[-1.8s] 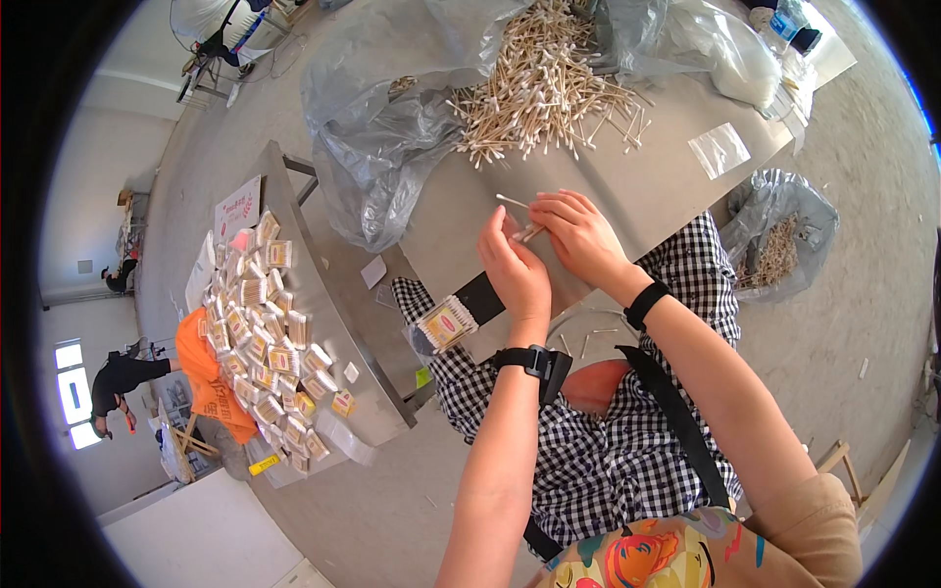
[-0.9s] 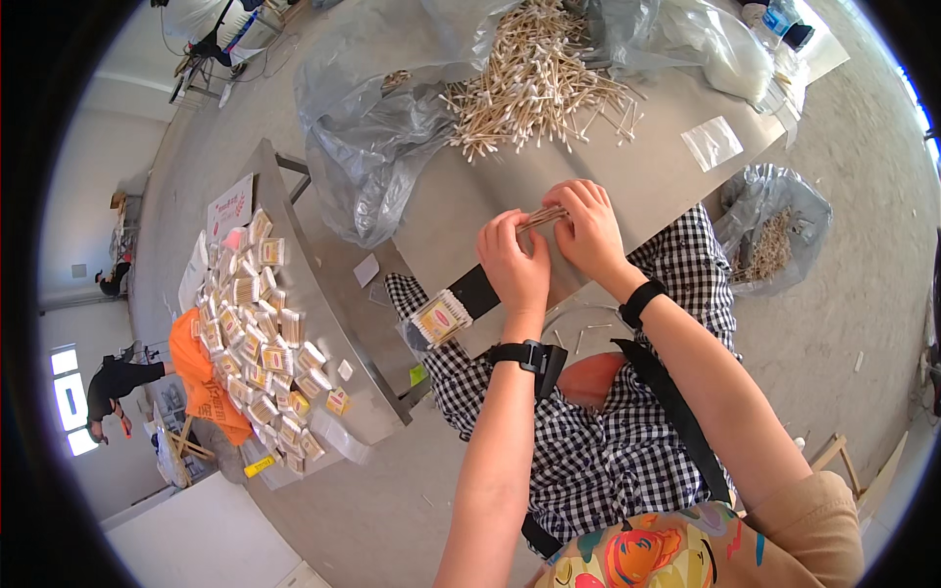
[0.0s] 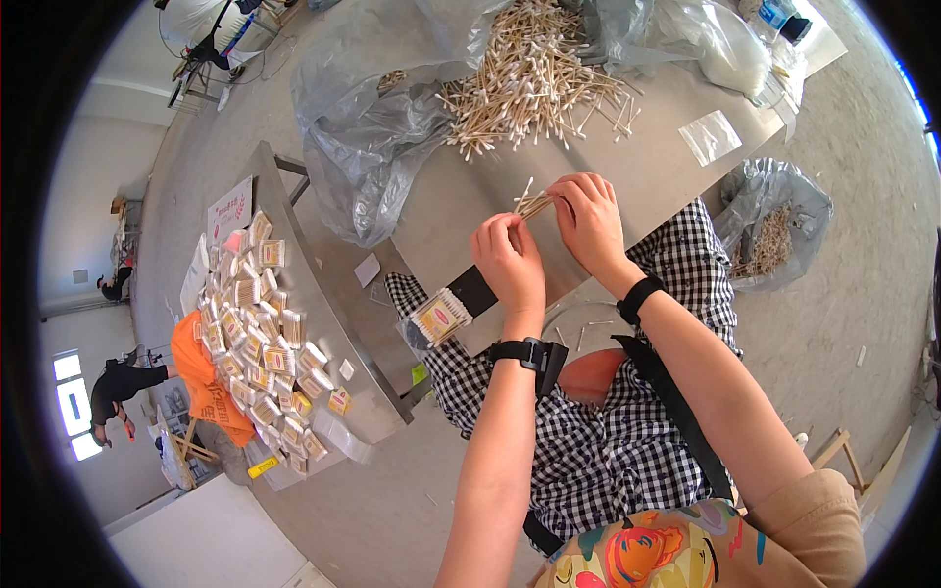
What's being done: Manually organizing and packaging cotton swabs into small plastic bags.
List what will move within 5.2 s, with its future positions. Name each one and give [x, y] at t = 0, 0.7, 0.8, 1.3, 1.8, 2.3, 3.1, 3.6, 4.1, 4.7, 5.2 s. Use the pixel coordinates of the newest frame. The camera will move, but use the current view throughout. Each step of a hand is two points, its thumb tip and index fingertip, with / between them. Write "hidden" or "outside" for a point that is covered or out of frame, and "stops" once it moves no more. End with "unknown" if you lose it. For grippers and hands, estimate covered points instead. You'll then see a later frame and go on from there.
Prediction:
bunch of wooden cotton swabs: [532, 206] [534, 200] [529, 197] [516, 202] [535, 217] hidden hidden [543, 231] [544, 235] [548, 220] [545, 212]
few wooden cotton swabs: hidden hidden hidden hidden hidden hidden hidden [528, 177] [521, 198] hidden hidden
left hand: [521, 223]/[517, 221] [515, 224]/[513, 222] [512, 226]/[509, 222] [509, 226]/[506, 217] [524, 227]/[528, 217] [558, 231]/[549, 197] [578, 245]/[534, 204] [542, 251]/[527, 218] [542, 249]/[534, 221] [566, 235]/[528, 195] [556, 219]/[522, 185]
right hand: [560, 202]/[554, 192] [573, 192]/[569, 186] [580, 189]/[576, 182] [559, 211]/[557, 209] [549, 220]/[537, 195] [566, 195]/[563, 173] [558, 164]/[554, 131] [559, 209]/[549, 194] [554, 205]/[540, 194] [567, 200]/[558, 194] [567, 199]/[560, 193]

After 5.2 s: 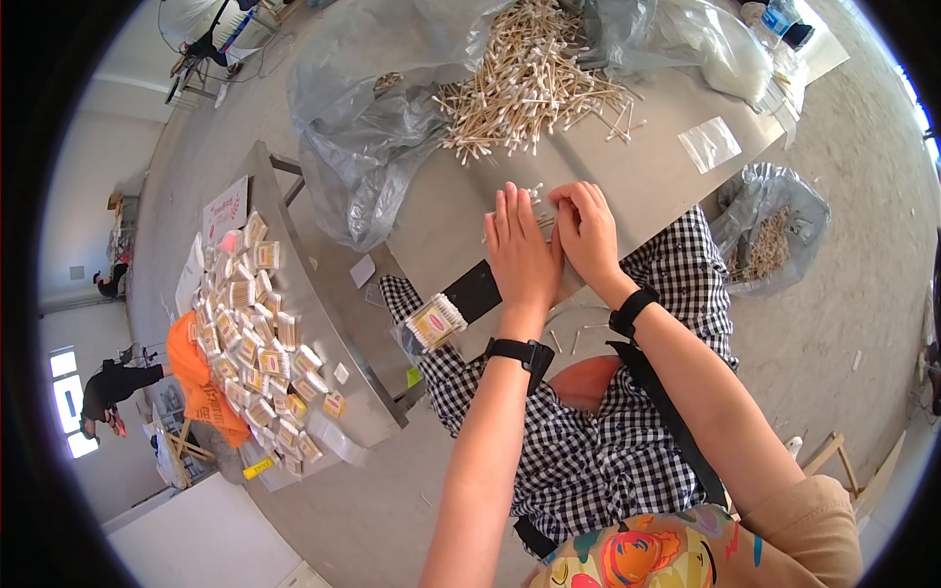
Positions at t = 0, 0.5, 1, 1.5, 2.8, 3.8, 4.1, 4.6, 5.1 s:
bunch of wooden cotton swabs: [541, 218] [537, 220] [541, 225] [539, 236] [530, 222] [516, 247] [518, 251] [520, 253] [532, 251]
left hand: [553, 225]/[518, 190] [556, 235]/[512, 196] [569, 252]/[522, 210] [557, 254]/[514, 213] [555, 233]/[498, 199] [455, 256]/[429, 235] [459, 254]/[452, 232] [474, 244]/[458, 222] [542, 264]/[512, 222]
right hand: [564, 204]/[557, 199] [561, 204]/[555, 200] [563, 204]/[556, 199] [565, 203]/[560, 198] [563, 205]/[558, 200] [580, 181]/[573, 174] [546, 203]/[538, 187] [545, 203]/[536, 187] [551, 196]/[555, 178]

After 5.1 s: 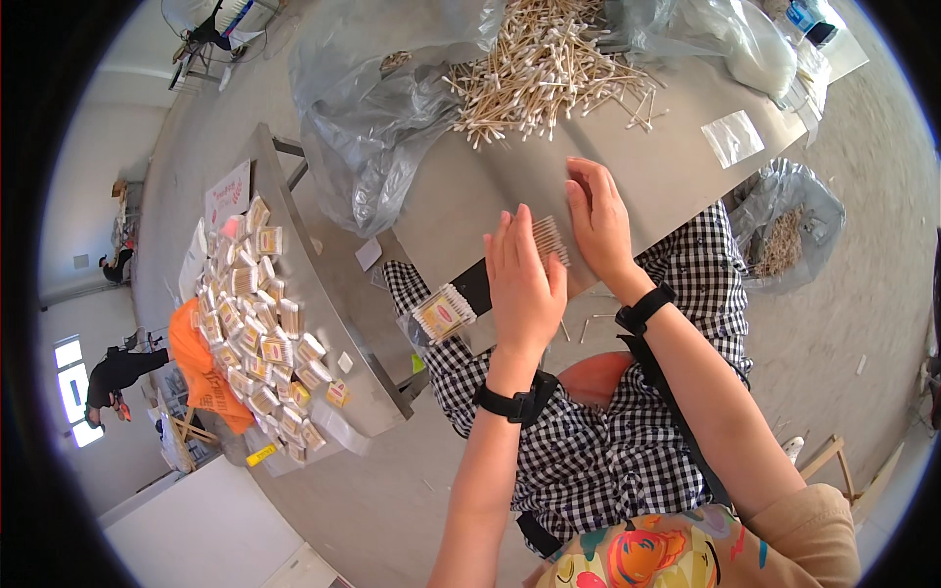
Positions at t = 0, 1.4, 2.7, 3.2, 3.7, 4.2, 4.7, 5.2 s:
bunch of wooden cotton swabs: [545, 241] [543, 230] [544, 221] [552, 227] [551, 225] [551, 228] [554, 226] [540, 238]
left hand: [556, 255]/[525, 210] [566, 245]/[516, 205] [570, 239]/[524, 198] [584, 247]/[533, 203] [580, 242]/[531, 201] [580, 244]/[532, 202] [581, 241]/[535, 200] [459, 250]/[451, 222]
right hand: [567, 185]/[571, 165] [563, 184]/[567, 173] [564, 185]/[566, 177] [568, 185]/[568, 179] [566, 184]/[568, 179] [567, 184]/[568, 179] [569, 181]/[567, 175] [589, 174]/[570, 167]

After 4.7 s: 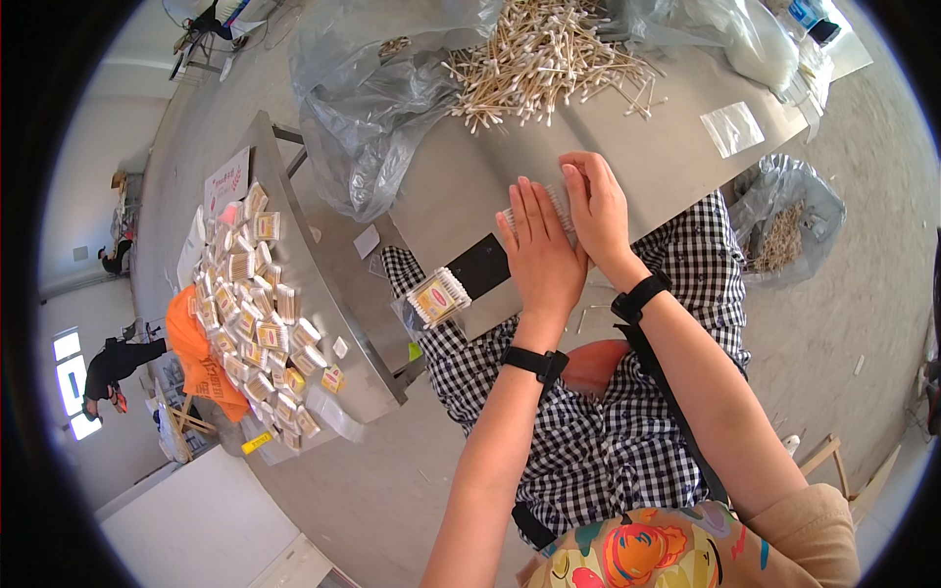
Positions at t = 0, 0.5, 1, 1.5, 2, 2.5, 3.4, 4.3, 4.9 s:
left hand: [579, 228]/[534, 185] [457, 233]/[449, 207] [490, 229]/[461, 202] [580, 232]/[523, 187] [574, 226]/[520, 184] [578, 233]/[532, 184] [579, 232]/[533, 184] [588, 229]/[541, 181] unknown
right hand: [568, 167]/[567, 161] [588, 159]/[570, 153] [581, 164]/[571, 148] [586, 180]/[572, 182] [578, 191]/[571, 196] [578, 189]/[572, 197] [580, 187]/[572, 193] [592, 176]/[580, 182] unknown

